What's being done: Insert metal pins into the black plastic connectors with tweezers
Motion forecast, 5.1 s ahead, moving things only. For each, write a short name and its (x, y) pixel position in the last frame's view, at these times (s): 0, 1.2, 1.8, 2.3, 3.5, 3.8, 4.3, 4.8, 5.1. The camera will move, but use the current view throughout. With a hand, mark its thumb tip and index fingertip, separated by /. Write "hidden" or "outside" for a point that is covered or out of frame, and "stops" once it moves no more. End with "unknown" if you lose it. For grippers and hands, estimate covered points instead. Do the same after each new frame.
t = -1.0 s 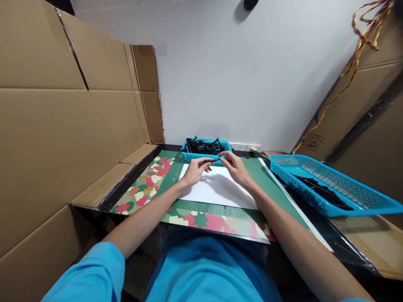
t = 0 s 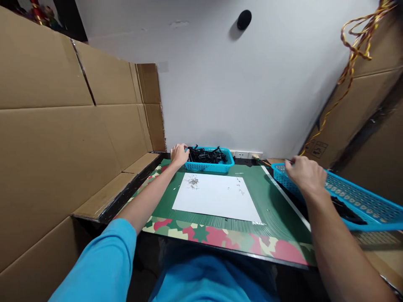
black plastic connector: hidden (207, 176) (212, 186) (207, 182) (207, 179) stops
left hand: (188, 150)/(188, 149) (206, 170)/(201, 171) (213, 176)/(212, 181) (213, 173)/(213, 180) (208, 170)/(212, 178) stops

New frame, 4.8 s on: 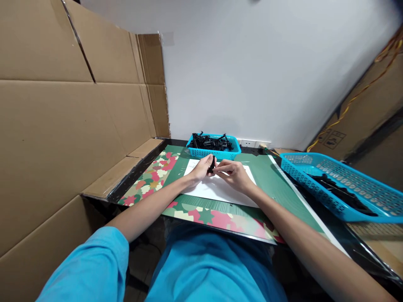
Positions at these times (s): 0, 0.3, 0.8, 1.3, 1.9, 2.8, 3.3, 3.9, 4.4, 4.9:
black plastic connector: (212, 165) (212, 165) (212, 165) (213, 171) (220, 167) (220, 172) (220, 172) (218, 172) (217, 163) (192, 149)
left hand: (214, 154)/(216, 164) (214, 153)/(216, 164) (216, 155)/(217, 164) (218, 158)/(221, 168) (221, 172)/(219, 167) (215, 175)/(216, 174) (217, 176)/(218, 175) (217, 176)/(219, 175) (215, 166)/(213, 165) (196, 146)/(193, 146)
right hand: (216, 171)/(211, 172) (216, 172)/(212, 171) (218, 172)/(210, 169) (223, 169)/(215, 172) (229, 167)/(224, 170) (225, 163)/(219, 161) (218, 163)/(222, 166) (218, 164)/(222, 167) (227, 155)/(229, 158) (205, 171)/(206, 173)

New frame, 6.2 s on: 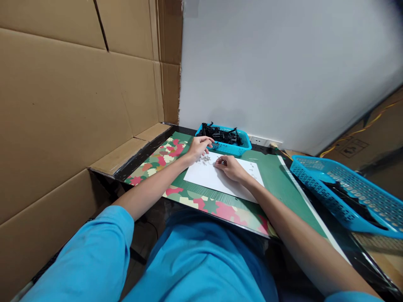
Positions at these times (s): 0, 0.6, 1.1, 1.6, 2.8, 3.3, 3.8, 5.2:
black plastic connector: (210, 142) (209, 141) (210, 142) (211, 142) (223, 158) (225, 163) (224, 163) (228, 152)
left hand: (211, 142)/(215, 142) (211, 141)/(214, 142) (211, 141)/(215, 142) (211, 141)/(215, 142) (224, 160)/(226, 155) (225, 168)/(226, 165) (226, 168)/(227, 164) (227, 155)/(229, 150)
right hand: (216, 164)/(217, 167) (217, 163)/(217, 160) (217, 164)/(217, 164) (222, 166)/(221, 166) (232, 158)/(232, 160) (231, 162)/(231, 163) (231, 162)/(231, 165) (233, 152)/(230, 154)

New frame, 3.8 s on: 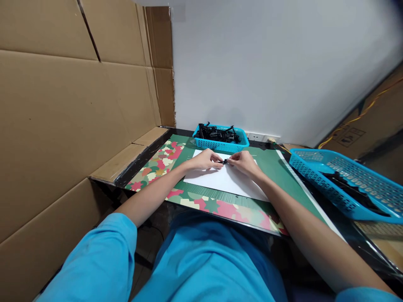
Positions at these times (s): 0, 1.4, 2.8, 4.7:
black plastic connector: (223, 162) (225, 151) (225, 162) (226, 161)
left hand: (224, 167)/(226, 163) (225, 154)/(226, 149) (225, 167)/(230, 161) (227, 167)/(225, 169)
right hand: (230, 161)/(231, 164) (230, 151)/(229, 153) (235, 162)/(234, 166) (235, 163)/(231, 164)

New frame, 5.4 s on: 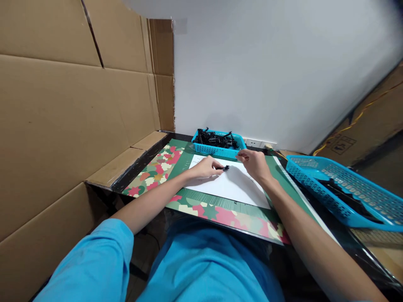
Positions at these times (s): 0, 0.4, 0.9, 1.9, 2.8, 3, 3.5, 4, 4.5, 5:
left hand: (224, 173)/(226, 171) (224, 173)/(225, 174) (223, 174)/(219, 178) (224, 174)/(225, 174) (225, 173)/(227, 173) (224, 172)/(226, 173) (226, 174)/(223, 176) (226, 173)/(227, 174) stops
right hand: (237, 156)/(237, 158) (227, 157)/(234, 159) (228, 160)/(234, 162) (238, 151)/(241, 154) (233, 167)/(231, 169) (233, 168)/(233, 169) (234, 166)/(233, 167) stops

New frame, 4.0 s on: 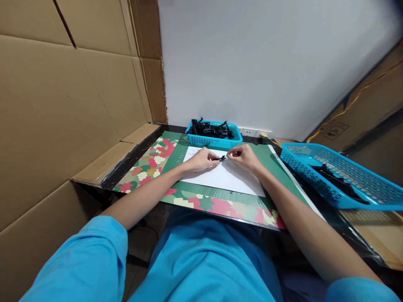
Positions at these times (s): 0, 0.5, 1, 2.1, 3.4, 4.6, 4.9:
black plastic connector: (220, 159) (220, 158) (221, 158) (218, 158) (221, 158) (223, 149) (223, 148)
left hand: (221, 163)/(222, 164) (221, 163)/(222, 165) (221, 163)/(221, 165) (219, 163)/(215, 167) (222, 163)/(218, 168) (220, 148)/(220, 156) (220, 147)/(220, 152)
right hand: (230, 156)/(228, 157) (229, 157)/(226, 157) (231, 158)/(226, 157) (228, 159)/(224, 160) (226, 148)/(228, 151) (231, 145)/(227, 146) (229, 146)/(227, 148)

